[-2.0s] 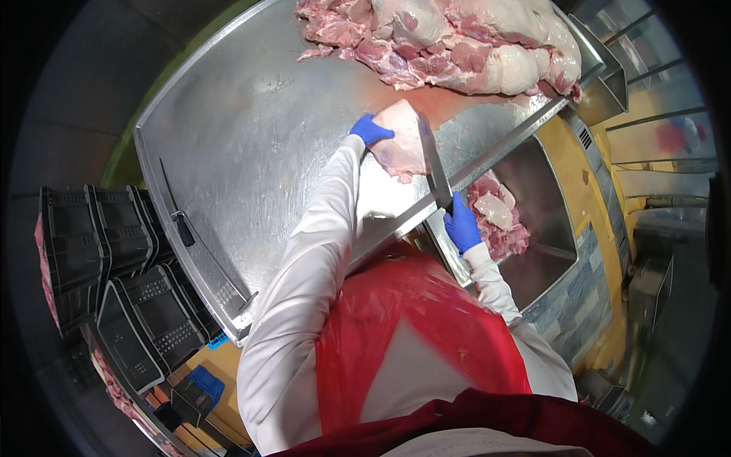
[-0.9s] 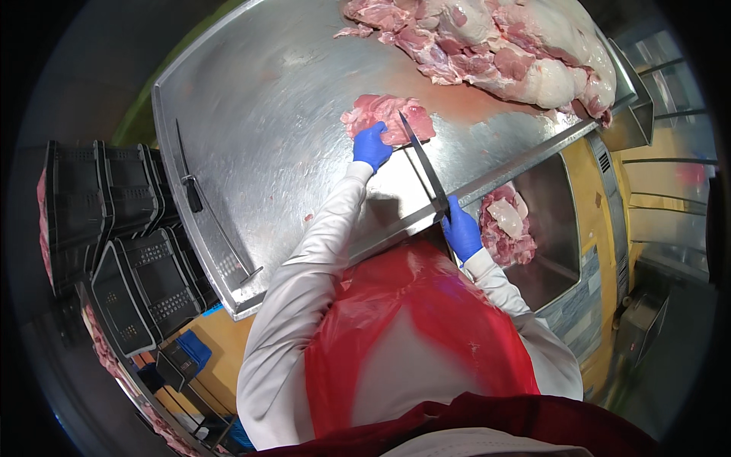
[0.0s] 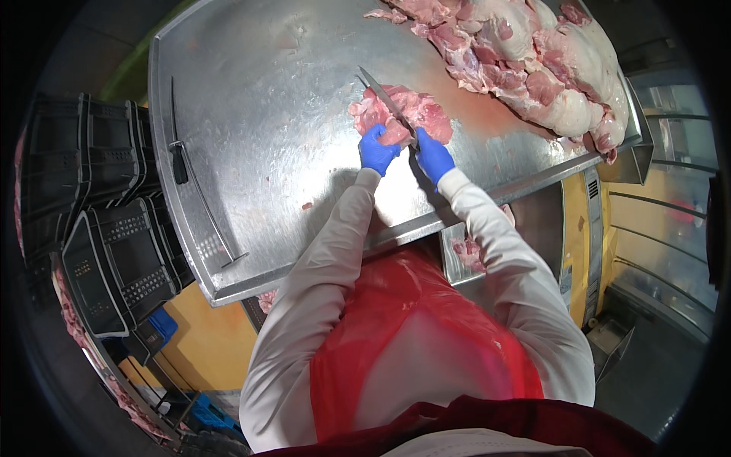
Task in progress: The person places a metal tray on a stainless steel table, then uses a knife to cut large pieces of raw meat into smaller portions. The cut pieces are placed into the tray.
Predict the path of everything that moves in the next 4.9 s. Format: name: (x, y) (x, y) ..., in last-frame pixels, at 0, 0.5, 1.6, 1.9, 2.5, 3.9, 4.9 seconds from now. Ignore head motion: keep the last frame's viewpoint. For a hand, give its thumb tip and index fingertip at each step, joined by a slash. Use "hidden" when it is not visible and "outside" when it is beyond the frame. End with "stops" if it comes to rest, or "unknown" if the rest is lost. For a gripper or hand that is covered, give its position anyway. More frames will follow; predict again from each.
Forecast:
large black-handled butcher knife: (392, 107) (381, 114) (437, 98) (463, 217) (473, 274) (603, 227) (581, 191)
small skin-on meat piece: (402, 115) (403, 110) (491, 119) (520, 107) (577, 226) hidden hidden
small pink meat portion: hidden (365, 121) (427, 123) (427, 123) (427, 123) hidden hidden
large raw meat slab: (493, 55) (493, 55) (493, 55) (493, 55) (493, 55) (493, 55) (509, 61)
left hand: (396, 145)/(388, 138) (396, 146)/(385, 140) (493, 117)/(476, 110) (521, 107)/(507, 93) (603, 221)/(602, 200) (531, 160)/(545, 136) (512, 57)/(492, 40)
right hand: (419, 147)/(419, 131) (413, 135)/(413, 140) (422, 178)/(416, 164) (442, 225)/(434, 203) (459, 217)/(453, 199) (561, 243)/(567, 239) (535, 220)/(541, 211)

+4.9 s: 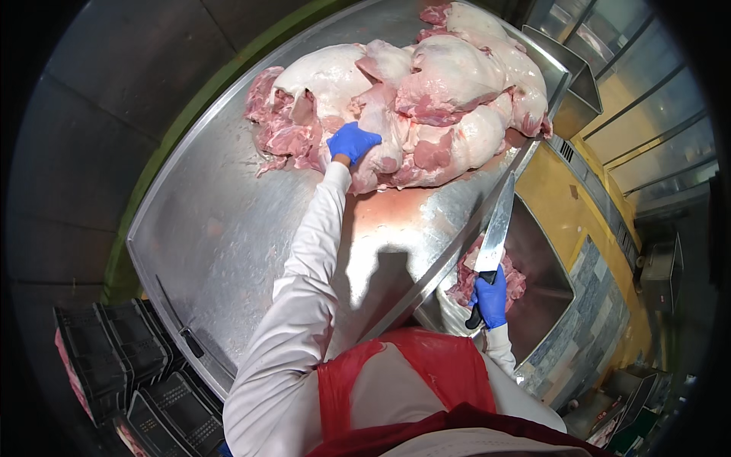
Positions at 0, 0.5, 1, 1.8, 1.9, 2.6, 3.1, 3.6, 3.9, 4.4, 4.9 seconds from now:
large black-handled butcher knife: (493, 240) (462, 225) (421, 258) (422, 245) (429, 222) (224, 359) stops
large raw meat slab: (383, 139) (397, 196) (354, 261) (328, 310) (324, 299) (280, 332) (325, 272) (338, 256) (347, 189) (305, 243) (322, 305)
left hand: (378, 138)/(358, 130) (373, 219)/(363, 206) (302, 285)/(287, 271) (328, 266)/(318, 244) (348, 225)/(335, 202) (253, 370)/(255, 374) (309, 242)/(293, 226) (336, 206)/(333, 202) (286, 124)/(298, 118) (285, 185)/(273, 178) (312, 310)/(299, 300)
right hand: (478, 278)/(482, 264) (445, 254)/(448, 252) (414, 284)/(414, 278) (415, 263)/(418, 260) (425, 247)/(431, 244) (321, 279)/(319, 264) (385, 219)/(381, 217) (363, 235)/(357, 224) (324, 180)/(326, 156) (320, 237)/(328, 205) (336, 322)/(346, 286)

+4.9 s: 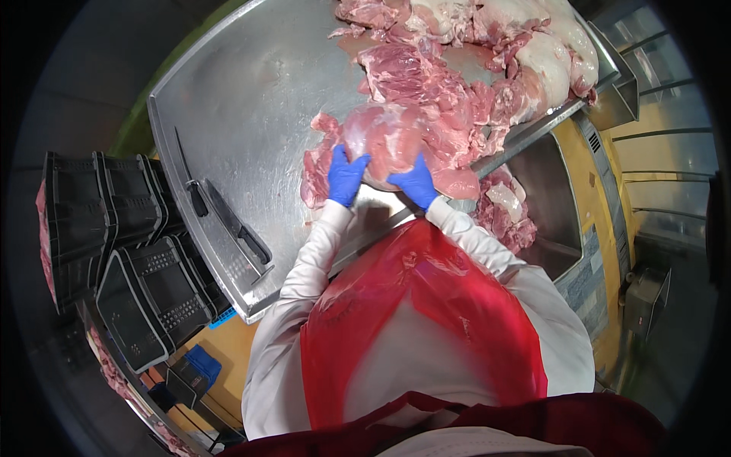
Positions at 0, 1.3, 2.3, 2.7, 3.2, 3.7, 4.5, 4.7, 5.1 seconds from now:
large black-handled butcher knife: (233, 224) (239, 214) (381, 137) (364, 186) (284, 159) (322, 191) (302, 205) (293, 198) (298, 237)
large raw meat slab: (402, 131) (350, 114) (359, 115) stops
round lean meat chunk: hidden hidden hidden (327, 165) (324, 178) (324, 186) (257, 187) (265, 184) (200, 192)
left hand: (368, 155)/(352, 147) (291, 228)/(265, 233) (306, 192)/(294, 173) (303, 186)/(299, 173) (301, 198)/(299, 187) (293, 203)/(291, 191) (235, 212)/(243, 195) (241, 213)/(247, 195) (185, 233)/(189, 212)
right hand: (390, 175)/(408, 143) (392, 107)/(398, 93) (398, 179)/(401, 175) (399, 226)/(404, 215) (324, 184)/(329, 173) (348, 211)/(355, 200) (327, 224)/(336, 216) (314, 219)/(320, 213) (327, 254)/(332, 249)

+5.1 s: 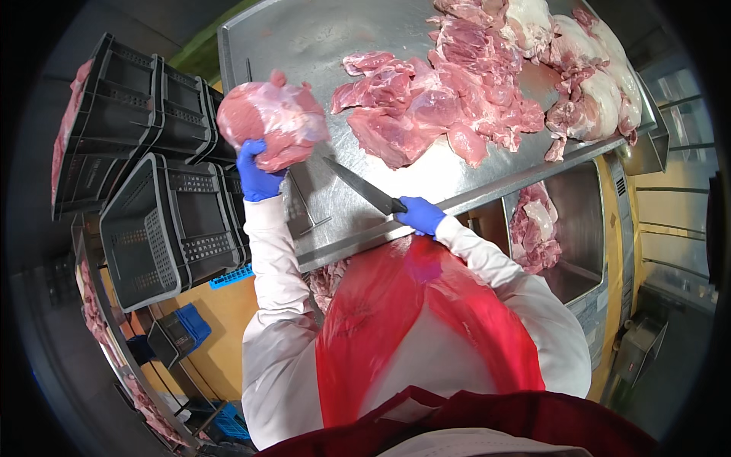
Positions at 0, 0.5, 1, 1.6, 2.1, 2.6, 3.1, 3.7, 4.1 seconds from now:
large black-handled butcher knife: (370, 192) (427, 153) (498, 98) (414, 86) (421, 169) (442, 139) (377, 72) (455, 149) (452, 136)
large raw meat slab: (445, 97) (445, 97) (436, 96) (433, 86) (432, 95) (440, 91) (446, 80) (437, 87) (440, 87)
round lean meat chunk: (272, 121) (575, 216) (544, 237) (544, 237) (544, 237) (544, 237) hidden hidden hidden
long ragged meat chunk: hidden hidden hidden hidden hidden hidden (387, 133) (372, 133) (369, 136)
left hand: (262, 144)/(272, 125) (527, 184)/(527, 143) (363, 91)/(357, 91) (378, 112)/(365, 113) (367, 100)/(358, 103) (377, 89)/(361, 72) (371, 95)/(363, 89) (339, 115)/(331, 116) (381, 110)/(369, 98)
right hand: (397, 215)/(401, 213) (449, 206)/(450, 196) (479, 112)/(487, 113) (430, 114)/(428, 86) (439, 199)/(432, 164) (463, 182)/(462, 147) (402, 101)/(390, 77) (493, 190)/(479, 155) (481, 182)/(478, 145)

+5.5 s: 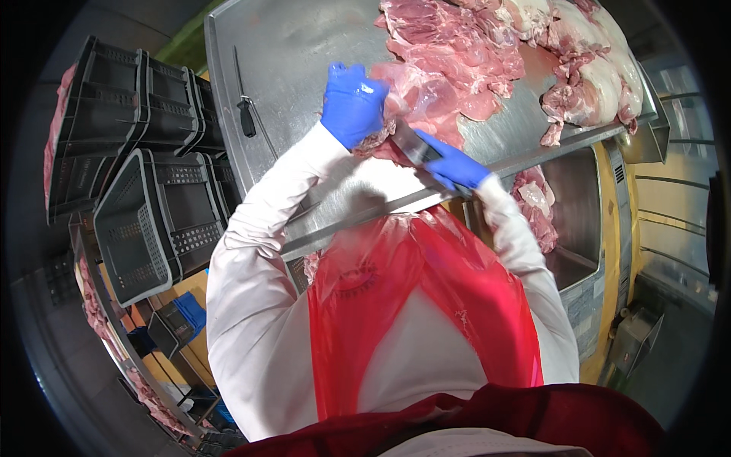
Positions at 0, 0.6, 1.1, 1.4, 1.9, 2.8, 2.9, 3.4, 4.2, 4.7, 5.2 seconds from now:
large black-handled butcher knife: (411, 145) (390, 135) (375, 148) (379, 168) (412, 152) (336, 152) (356, 146) (388, 104) (406, 119) (417, 129) (362, 134)
large raw meat slab: (445, 69) (449, 66) (426, 65) stops
long ragged meat chunk: (375, 135) (358, 121) (328, 128) (313, 131) (281, 110) (249, 107) (280, 87) (295, 152) (349, 160) (331, 178) (331, 178)
left hand: (374, 103)/(382, 97) (344, 86)/(355, 75) (311, 107)/(316, 91) (280, 124)/(280, 104) (240, 115)/(233, 92) (224, 97)/(213, 90) (251, 72)/(240, 66) (291, 165)/(281, 166) (351, 185)/(342, 180) (351, 115)/(324, 97) (353, 123)/(347, 123)
right hand: (433, 171)/(420, 133) (394, 159)/(388, 122) (388, 171)/(379, 132) (406, 200)/(394, 159) (428, 206)/(423, 159) (327, 149)/(319, 114) (344, 144)/(331, 117) (395, 135)/(390, 123) (436, 67)/(439, 59) (444, 166)/(438, 133) (399, 155)/(382, 129)

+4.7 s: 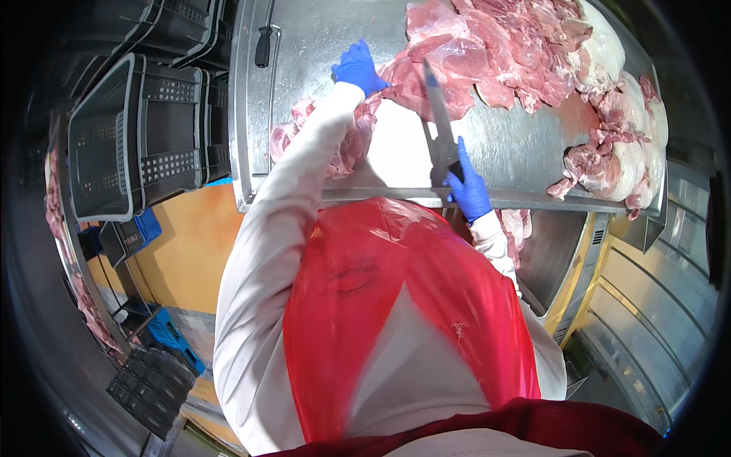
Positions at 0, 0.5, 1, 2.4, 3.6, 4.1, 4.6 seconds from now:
large black-handled butcher knife: (442, 128) (381, 106) (421, 150) (520, 265) (413, 46) (444, 19) (427, 117)
large raw meat slab: (480, 59) (480, 59) (480, 59) (490, 82) (498, 36) stops
long ragged meat chunk: (331, 139) (331, 140) (341, 127) hidden hidden hidden hidden
smooth oval meat chunk: hidden hidden hidden (451, 111) (397, 75) (454, 51) (486, 15)
left hand: (379, 83)/(358, 53) (377, 92)/(369, 89) (365, 81)/(365, 79) (480, 126)/(494, 115) (385, 82)/(384, 63) (454, 63)/(446, 44) (500, 17)/outside
right hand: (451, 176)/(460, 141) (409, 143)/(404, 110) (445, 192)/(443, 162) (499, 268)/(510, 263) (441, 93)/(435, 63) (431, 116)/(445, 89) (426, 139)/(429, 106)

